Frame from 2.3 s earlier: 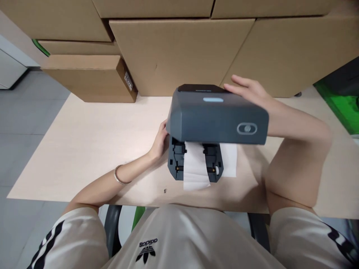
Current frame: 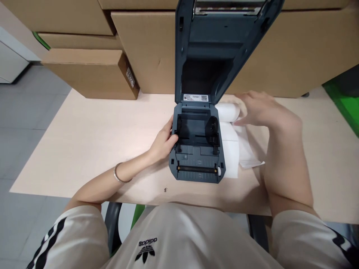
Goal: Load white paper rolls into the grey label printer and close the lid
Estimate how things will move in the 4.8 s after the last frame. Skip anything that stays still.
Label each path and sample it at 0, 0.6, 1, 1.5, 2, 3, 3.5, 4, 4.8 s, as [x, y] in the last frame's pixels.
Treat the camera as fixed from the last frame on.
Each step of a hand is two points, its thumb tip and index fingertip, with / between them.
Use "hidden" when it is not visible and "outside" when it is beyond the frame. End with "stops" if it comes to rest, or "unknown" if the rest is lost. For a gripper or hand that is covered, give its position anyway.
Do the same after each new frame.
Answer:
grey label printer lid: [218, 43] [218, 43] [218, 43] [218, 43] [218, 43] [218, 43] [218, 43] [203, 137] [201, 138]
large white label roll: [228, 112] [249, 106] [197, 115] [195, 123] [197, 127] stops
left hand: [178, 135]/[182, 113] [177, 137]/[181, 113] [177, 137]/[182, 113] [177, 137]/[181, 114] [176, 136]/[182, 113] [174, 124]/[182, 112] [165, 121]/[178, 113] stops
right hand: [231, 121]/[231, 102] [234, 125]/[230, 85] [197, 124]/[184, 97] [189, 131]/[188, 107] [194, 196]/[185, 163] [223, 135]/[214, 130] [258, 67]/[230, 51] [219, 136]/[208, 105] [217, 175]/[206, 156]

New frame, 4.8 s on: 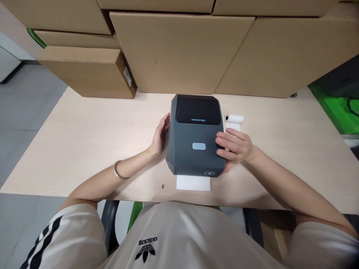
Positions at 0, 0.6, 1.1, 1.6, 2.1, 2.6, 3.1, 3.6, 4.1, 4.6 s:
grey label printer lid: [197, 135] [202, 101] [209, 49] stops
small white paper roll: [234, 119] [234, 119] [234, 119] [234, 119] [234, 119] [234, 119] [239, 121] [259, 127] [188, 117] [186, 128]
large white label roll: [193, 126] [193, 126] [193, 126] [190, 125] [238, 100] [221, 119] stops
left hand: [164, 119]/[175, 113] [178, 130]/[174, 112] [176, 134]/[175, 114] [176, 133]/[178, 116] stops

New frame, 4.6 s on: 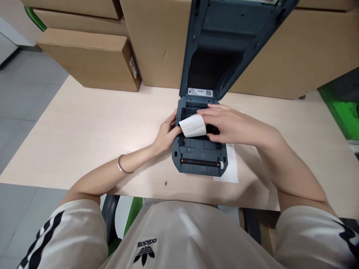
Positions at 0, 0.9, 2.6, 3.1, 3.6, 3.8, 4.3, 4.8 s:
grey label printer lid: [227, 41] [227, 41] hidden [206, 132] [205, 133] [205, 133] [218, 123] [245, 68]
left hand: [183, 127]/[187, 110] [187, 130]/[183, 110] [171, 113]/[184, 108] [171, 112]/[183, 109] [173, 113]/[183, 110] [173, 113]/[182, 110] [174, 113]/[184, 108] [186, 123]/[182, 111]
right hand: [208, 131]/[191, 125] [211, 155]/[194, 153] unknown

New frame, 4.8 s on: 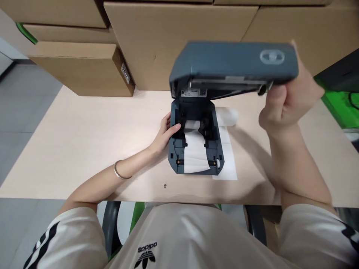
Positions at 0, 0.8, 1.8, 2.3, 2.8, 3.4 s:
grey label printer lid: [230, 67] [212, 38] stops
small white paper roll: [192, 125] [190, 125] [222, 127] [238, 127] stops
large white label roll: [227, 117] [227, 117] [227, 117] [227, 117] [251, 110] [192, 110]
left hand: [180, 124]/[176, 112] [176, 131]/[179, 114] stops
right hand: [277, 87]/[268, 48] [193, 119]/[191, 118] unknown

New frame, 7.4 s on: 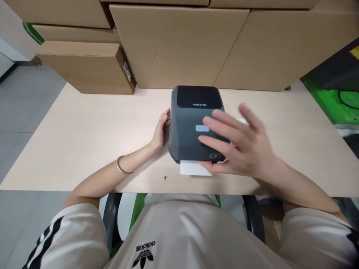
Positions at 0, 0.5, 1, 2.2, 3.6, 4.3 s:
grey label printer lid: [200, 124] hidden hidden [206, 43] stops
small white paper roll: [236, 121] [236, 121] [236, 121] [236, 121] [222, 113] [187, 114]
large white label roll: hidden [193, 117] [193, 117] [245, 82] hidden [220, 103]
left hand: [166, 114]/[175, 109] [180, 125]/[174, 104] [178, 126]/[175, 103] stops

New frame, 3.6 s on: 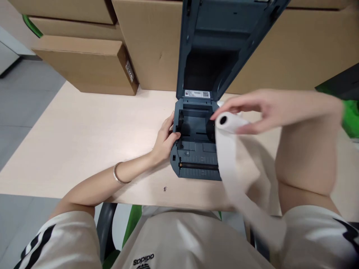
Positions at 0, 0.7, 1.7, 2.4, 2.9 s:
grey label printer lid: [221, 41] [221, 41] [221, 41] [220, 44] [218, 122]
small white paper roll: [231, 122] [191, 119] [195, 129] [196, 128] hidden
left hand: [179, 134]/[178, 111] [179, 134]/[180, 110] [184, 135]/[180, 111] [171, 119]/[178, 110] [164, 114]/[176, 110]
right hand: [215, 124]/[205, 118] [195, 117]/[192, 115] [198, 172]/[193, 171] [305, 11]/[272, 11] [215, 123]/[197, 97]

